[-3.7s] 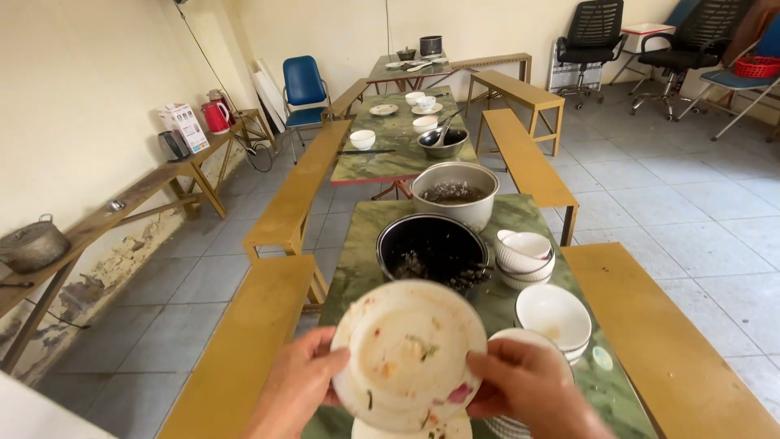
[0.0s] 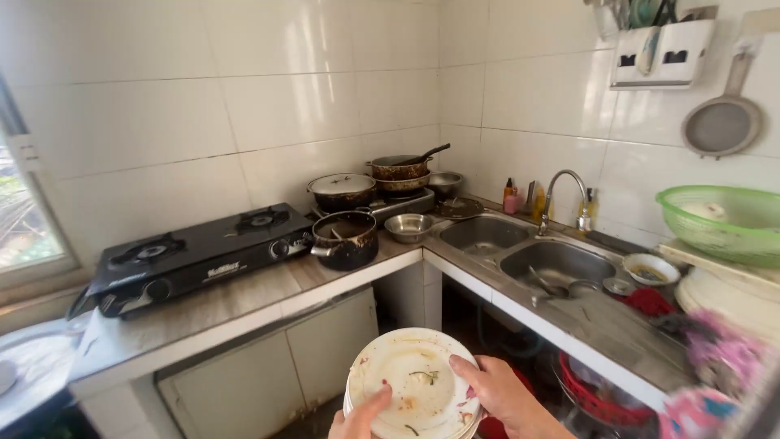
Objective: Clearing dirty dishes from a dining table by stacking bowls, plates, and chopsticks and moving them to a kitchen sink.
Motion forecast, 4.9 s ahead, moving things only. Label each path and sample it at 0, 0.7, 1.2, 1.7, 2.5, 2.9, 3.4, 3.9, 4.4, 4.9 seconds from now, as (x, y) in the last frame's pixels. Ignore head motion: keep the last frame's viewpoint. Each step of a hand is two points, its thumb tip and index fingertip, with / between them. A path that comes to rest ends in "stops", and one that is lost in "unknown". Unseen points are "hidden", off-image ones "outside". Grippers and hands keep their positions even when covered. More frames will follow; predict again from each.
stack of dirty white floral plates: (412, 385) (408, 263) (408, 259) (407, 255) (414, 241) stops
shallow steel bowl: (408, 227) (408, 227) (410, 232) (448, 228) (500, 268) (504, 268) (480, 248) (480, 248) (480, 248) hidden
black two-handled pot with a ladle: (345, 239) (345, 239) (345, 239) (345, 239) (345, 239) (345, 239) (345, 239) (341, 245) (312, 255) (264, 267)
left hand: (393, 378)/(379, 387) (394, 260)/(382, 277) unknown
right hand: (451, 365)/(452, 389) (430, 232)/(423, 248) (423, 240)/(419, 247) (459, 242)/(460, 248) (499, 286)/(504, 285) (501, 281)/(505, 289) (436, 228)/(435, 230) (371, 230)/(368, 237) (338, 249)/(338, 257) (283, 268)/(287, 280)

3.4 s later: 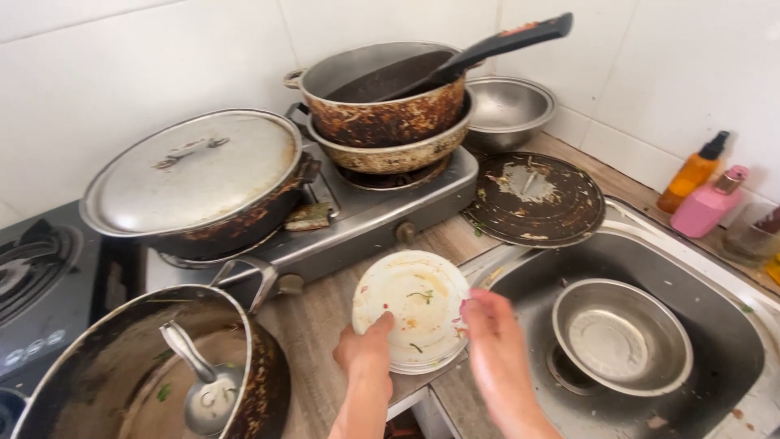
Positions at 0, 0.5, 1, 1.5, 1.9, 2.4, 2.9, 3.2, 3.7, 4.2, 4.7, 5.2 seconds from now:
black two-handled pot with a ladle: (149, 372) (163, 408) outside outside outside stops
left hand: (384, 314)/(362, 324) (327, 400)/(334, 391) outside outside outside unknown
right hand: (472, 306)/(469, 295) (235, 384)/(251, 363) outside outside outside unknown

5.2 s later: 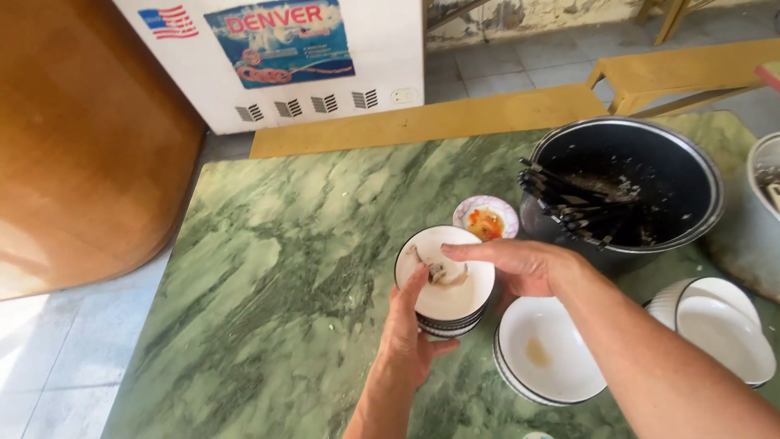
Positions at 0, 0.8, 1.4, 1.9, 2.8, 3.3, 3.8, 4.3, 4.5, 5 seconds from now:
stack of striped white bowls with food scraps: (445, 280) (311, 345) hidden hidden hidden hidden hidden hidden hidden hidden
left hand: (421, 270)/(421, 271) (254, 363)/(287, 336) unknown
right hand: (441, 253)/(435, 272) (280, 345)/(291, 329) unknown

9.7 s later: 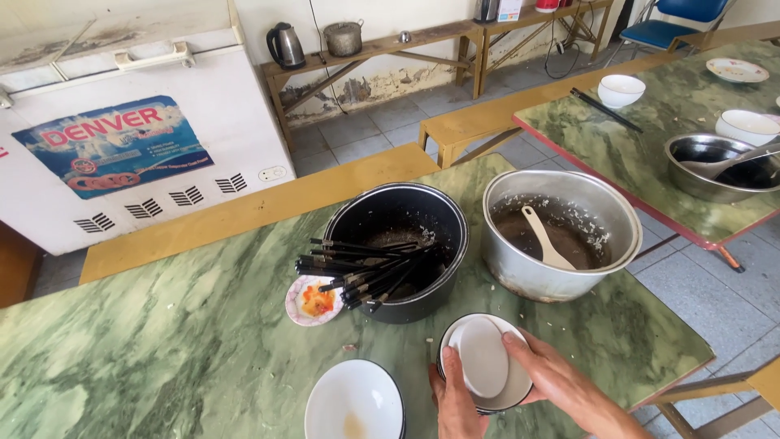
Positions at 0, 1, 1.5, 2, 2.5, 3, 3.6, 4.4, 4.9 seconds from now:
stack of white bowls with a tilted top bowl: (484, 362) (333, 413) (331, 412) (340, 403) outside hidden hidden hidden hidden
short stack of black-rimmed white bowls: (353, 404) (353, 404) outside outside outside hidden hidden hidden hidden
left hand: (442, 348)/(432, 363) (264, 410)/(293, 394) (251, 400)/(301, 396) (263, 396)/(322, 402) outside unknown
right hand: (506, 331)/(488, 329) (371, 363)/(393, 402) (317, 391)/(376, 363) (375, 414)/(368, 389) outside unknown

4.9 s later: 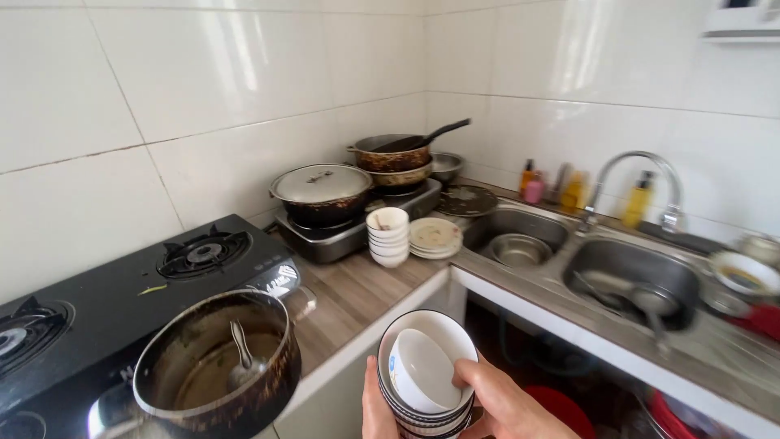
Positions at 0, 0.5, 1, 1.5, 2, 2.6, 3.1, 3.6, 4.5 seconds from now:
stack of white bowls with a tilted top bowl: (427, 363) (362, 259) (357, 248) (351, 239) (351, 234) (374, 189) (498, 201) (521, 251) (510, 284)
short stack of black-rimmed white bowls: (428, 423) (356, 278) (351, 259) (354, 255) (354, 255) (354, 255) hidden hidden hidden
left hand: (372, 355)/(419, 353) (330, 262)/(349, 271) (329, 248)/(351, 253) (317, 225)/(332, 233) (317, 216)/(330, 234) (345, 165)/(359, 178) (475, 176)/(484, 189) (517, 237)/(509, 247) (505, 274)/(487, 276)
right hand: (457, 378)/(434, 356) (376, 256)/(367, 265) (368, 241)/(361, 251) (367, 230)/(367, 235) (369, 225)/(367, 229) (392, 183)/(388, 187) (513, 201)/(509, 206) (533, 250)/(528, 251) (521, 276)/(517, 277)

